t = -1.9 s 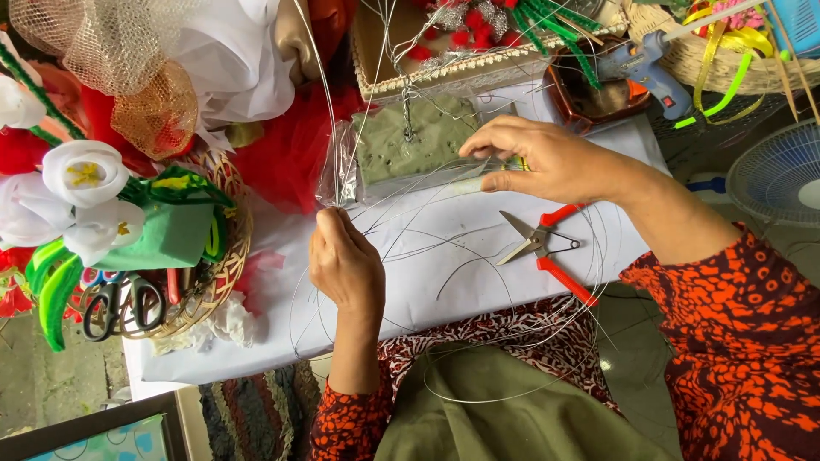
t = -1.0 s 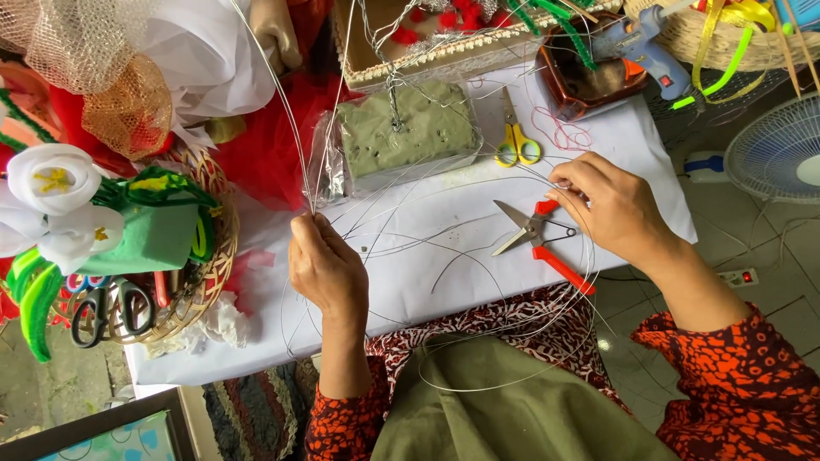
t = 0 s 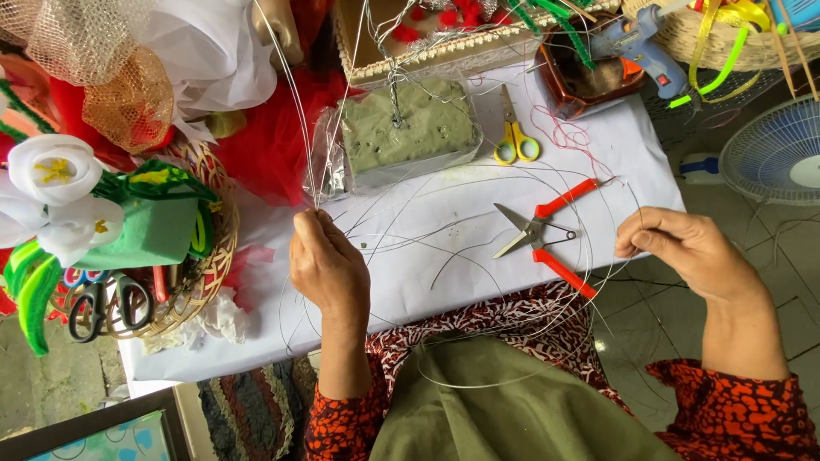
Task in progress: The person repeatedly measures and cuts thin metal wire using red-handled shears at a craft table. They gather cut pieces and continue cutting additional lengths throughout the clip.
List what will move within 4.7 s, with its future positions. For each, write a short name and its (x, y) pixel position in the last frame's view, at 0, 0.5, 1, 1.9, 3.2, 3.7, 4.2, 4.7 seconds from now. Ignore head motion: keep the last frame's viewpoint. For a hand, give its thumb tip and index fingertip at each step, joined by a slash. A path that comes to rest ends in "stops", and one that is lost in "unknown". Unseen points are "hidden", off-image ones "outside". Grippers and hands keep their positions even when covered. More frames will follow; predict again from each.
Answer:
red-handled shears: (538, 230) (538, 230) (538, 230) (538, 230) (532, 189) (527, 202) stops
bundle of thin metal wires: (340, 230) (363, 239) (380, 254) (410, 321) (393, 314) (359, 305) (361, 316) (369, 310)
left hand: (314, 217)/(323, 231) (348, 233)/(358, 244) (370, 263)/(380, 265) (409, 319)/(424, 285) (389, 338)/(402, 349) (369, 302)/(388, 306) (348, 318)/(351, 337) (352, 321)/(355, 337)
right hand: (632, 238)/(619, 248) (615, 322)/(601, 326) (548, 337)/(532, 355) (427, 331)/(425, 345) (571, 187)/(580, 174) (595, 222)/(587, 220) (593, 200)/(595, 187) (631, 215)/(596, 199)

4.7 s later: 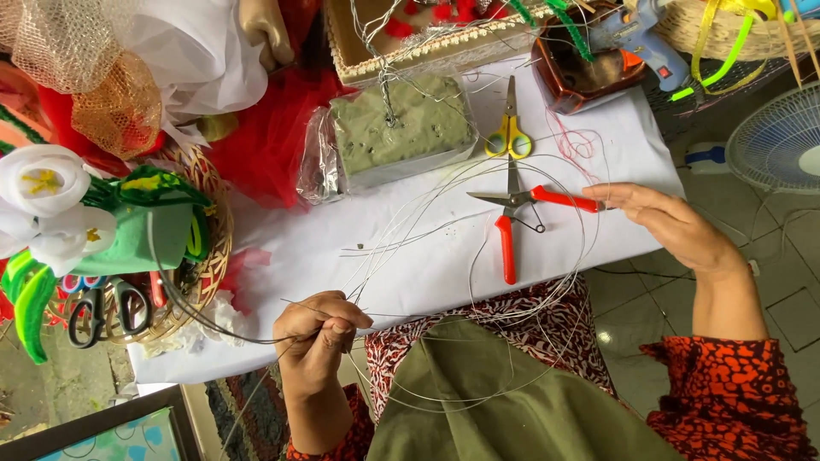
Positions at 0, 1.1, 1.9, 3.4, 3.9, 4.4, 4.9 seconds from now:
bundle of thin metal wires: (359, 311) (357, 301) (344, 295) (419, 307) (423, 310) (442, 280) (438, 262)
left hand: (341, 322)/(346, 338) (322, 295)/(345, 297) (303, 292)/(329, 290) (154, 361)/(195, 364) (401, 318)/(450, 301) (465, 284)/(507, 251) (454, 266)/(481, 293)
right hand: (628, 209)/(593, 193) (607, 277)/(599, 273) (531, 315)/(520, 318) (568, 333)/(560, 357) (544, 335)/(540, 356) (515, 299)/(499, 311) (483, 289)/(475, 283)

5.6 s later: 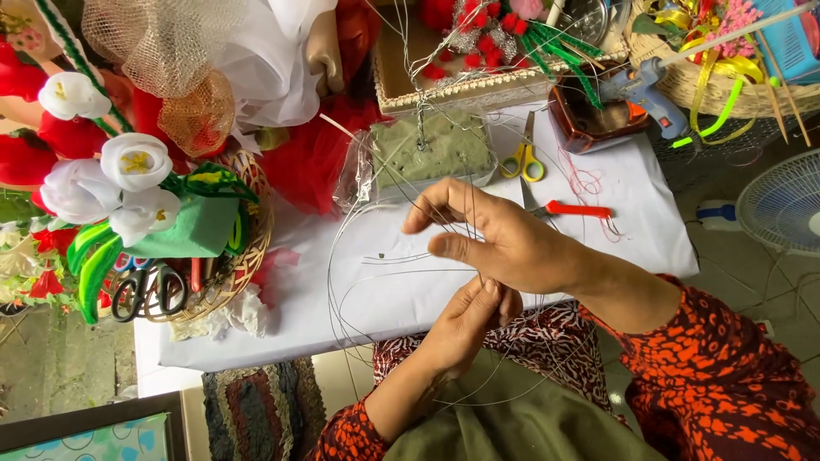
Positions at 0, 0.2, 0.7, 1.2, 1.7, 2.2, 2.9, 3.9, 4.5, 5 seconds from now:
red-handled shears: (541, 211) (541, 211) (541, 211) (541, 211) (541, 211) (541, 211) (541, 211) (541, 211) (536, 223) (572, 218)
bundle of thin metal wires: (477, 262) (474, 260) (475, 258) (461, 244) (461, 241) (433, 273) (408, 238) (400, 231) (397, 232) (392, 221)
red thread: (584, 183) (584, 183) (584, 183) (584, 183) (584, 183) (584, 183) (584, 183) (584, 183) (584, 183) (570, 170)
left hand: (494, 274)/(508, 312) (492, 272)/(502, 311) (491, 278)/(493, 315) (445, 263)/(478, 252) (472, 263)/(482, 279) (448, 293)/(465, 307) (410, 247)/(425, 253) (380, 234)/(395, 239) (380, 234)/(396, 240) (375, 221)/(388, 224)
right hand: (431, 243)/(409, 221) (429, 199)/(428, 202) (448, 190)/(446, 201) (433, 96)/(439, 163) (369, 126)/(382, 171) (531, 232)/(525, 222) (447, 240)/(449, 227) (508, 279)/(502, 259) (518, 265)/(553, 201) (561, 240)/(573, 185)

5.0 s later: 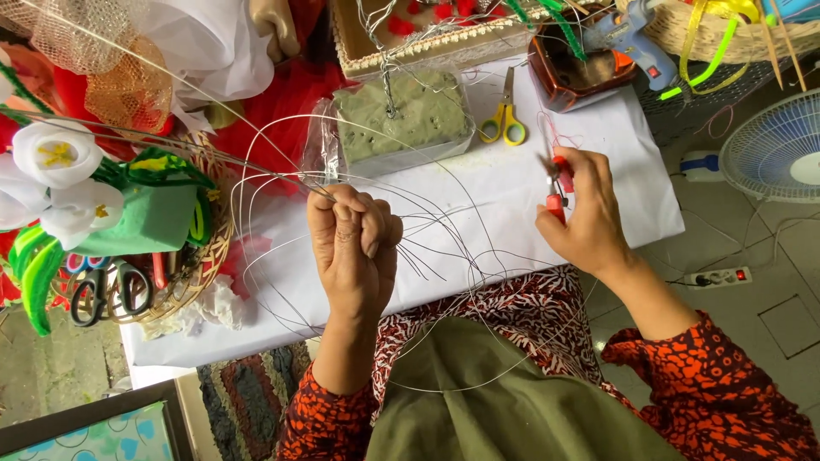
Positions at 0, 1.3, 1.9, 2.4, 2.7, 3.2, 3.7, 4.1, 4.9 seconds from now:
red-handled shears: (557, 187) (594, 176) (523, 289) (508, 291) (504, 298) (501, 309) (504, 317) (507, 318) (508, 304)
bundle of thin metal wires: (359, 205) (369, 193) (367, 214) (372, 268) (368, 273) (375, 290) (376, 295) (376, 295) (385, 318)
red thread: (553, 133) (580, 117) (582, 126) stops
left hand: (340, 206)/(355, 209) (351, 193)/(362, 202) (347, 216)/(367, 217) (361, 282)/(391, 290) (372, 287)/(384, 295) (387, 304)/(392, 317) (383, 311)/(391, 323) (378, 312)/(388, 321) (389, 336)/(403, 346)
right hand: (546, 210)/(558, 150) (574, 193)/(573, 164) (507, 311)/(487, 312) (494, 314)/(474, 315) (496, 329)/(484, 326) (482, 329)/(475, 331) (499, 345)/(483, 341) (500, 345)/(482, 340) (493, 326)/(479, 321)

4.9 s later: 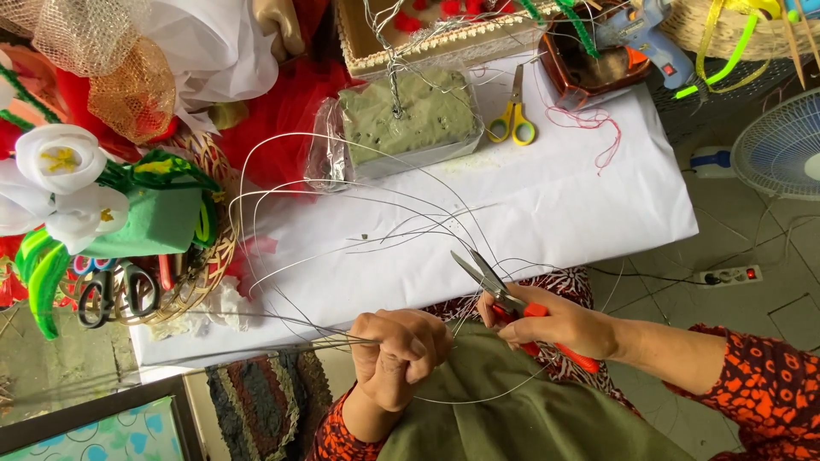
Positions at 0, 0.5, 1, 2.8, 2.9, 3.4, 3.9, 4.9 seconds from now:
red-handled shears: (516, 310) (527, 307) (598, 340) (541, 358) (607, 373) (554, 198) (513, 240) (413, 361)
bundle of thin metal wires: (391, 327) (353, 337) (370, 264) (323, 370) (284, 342) (271, 333) (293, 332) (309, 311)
left hand: (395, 346)/(409, 356) (353, 355)/(368, 362) (364, 271)/(379, 276) outside outside/(24, 460) outside (6, 429)/(32, 400) (309, 318)/(324, 320)
right hand: (501, 330)/(486, 325) (514, 336)/(502, 328) (608, 365)/(582, 346) (542, 379)/(511, 354) (604, 387)/(564, 374) (547, 214)/(544, 186) (504, 261)/(496, 226) (431, 379)/(397, 359)

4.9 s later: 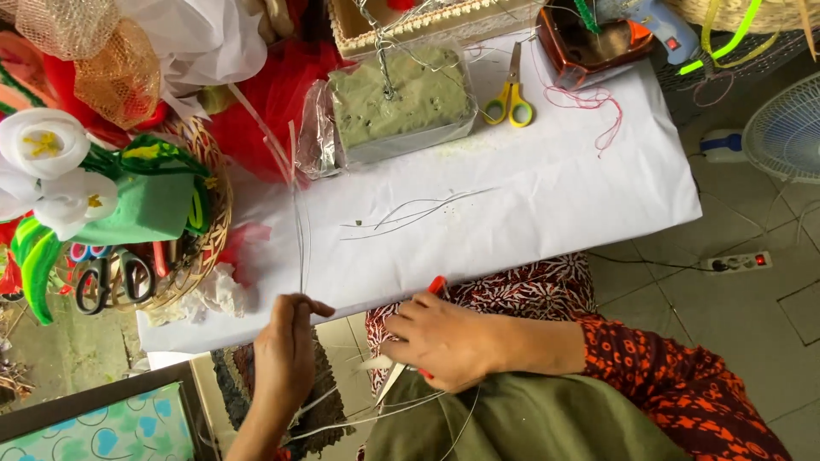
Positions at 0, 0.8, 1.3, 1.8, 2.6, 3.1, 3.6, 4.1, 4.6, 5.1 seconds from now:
red-handled shears: (407, 351) (503, 210) (511, 199) (524, 191) (524, 191) (524, 191) (524, 191) (524, 191) (524, 191) (530, 195)
bundle of thin metal wires: (304, 301) (393, 386) (392, 390) (370, 380) (281, 359) (357, 197) (404, 198) (440, 193) (479, 204) (445, 221)
left hand: (304, 308)/(319, 309) (368, 345)/(371, 343) (378, 356)/(379, 358) (349, 350)/(354, 346) (235, 274)/(256, 279) (355, 193)/(372, 189) (407, 209)/(427, 208) (432, 239)/(455, 241) (454, 250)/(481, 239) (437, 247)/(464, 232)
right hand: (427, 369)/(393, 348) (500, 258)/(487, 195) (490, 216)/(515, 174) (431, 216)/(436, 205) (464, 336)/(446, 302) (430, 313)/(428, 314) (395, 177)/(388, 185) (447, 146)/(439, 173) (497, 154)/(485, 180) (516, 235)/(522, 182)

